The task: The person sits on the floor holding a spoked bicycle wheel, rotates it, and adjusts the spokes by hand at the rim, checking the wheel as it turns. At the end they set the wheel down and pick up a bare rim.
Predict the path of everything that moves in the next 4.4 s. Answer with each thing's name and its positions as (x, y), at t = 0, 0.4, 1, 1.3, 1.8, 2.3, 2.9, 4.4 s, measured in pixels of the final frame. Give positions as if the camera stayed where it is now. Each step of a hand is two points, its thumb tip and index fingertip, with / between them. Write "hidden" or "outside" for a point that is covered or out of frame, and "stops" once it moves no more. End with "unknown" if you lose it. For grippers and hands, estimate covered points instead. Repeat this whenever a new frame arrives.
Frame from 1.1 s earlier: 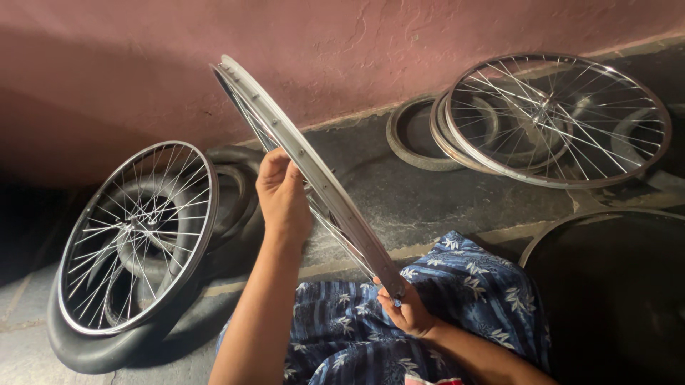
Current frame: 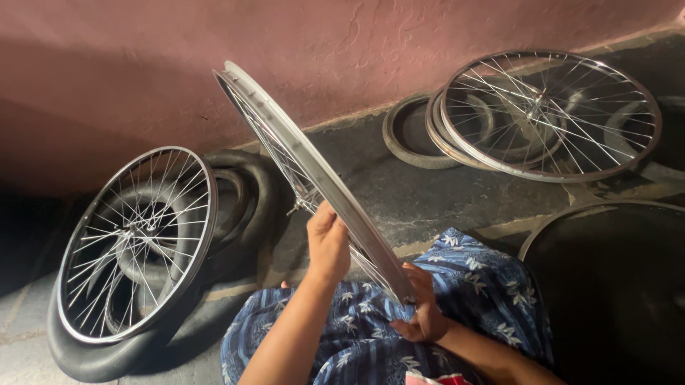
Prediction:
silver spoked bicycle wheel: (310, 190) (307, 184) (307, 186) (307, 184) (298, 184) (278, 190) (280, 203) (114, 241)
left hand: (349, 210)/(356, 208) (347, 236)/(341, 220) (329, 209)/(335, 201) (333, 190)/(332, 181) (307, 221)/(283, 186) (282, 246)/(235, 201) (315, 283)/(265, 235) (76, 334)/(26, 336)
right hand: (393, 320)/(405, 273) (392, 300)/(389, 276) (391, 301)/(388, 276) (391, 301)/(388, 276) (379, 324)/(373, 285) (368, 311)/(357, 305) (377, 306)/(362, 310) (266, 219)/(268, 212)

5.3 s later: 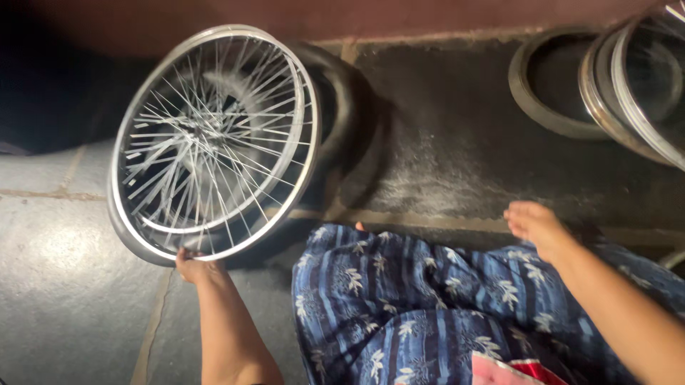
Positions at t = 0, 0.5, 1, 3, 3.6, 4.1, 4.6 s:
bare metal bicycle rim: (674, 265) (674, 265) (674, 265) hidden (565, 101) (491, 143) (457, 147)
left hand: (174, 241)/(179, 240) (239, 271)/(227, 266) (268, 255)/(265, 242) (330, 258)/(321, 247) (328, 251)/(318, 239) (332, 257)/(321, 244) (324, 261)/(313, 248)
right hand: (503, 214)/(500, 204) (458, 243)/(453, 222) (597, 294)/(609, 275) outside outside (645, 149)/(605, 172) (544, 176)/(545, 184)

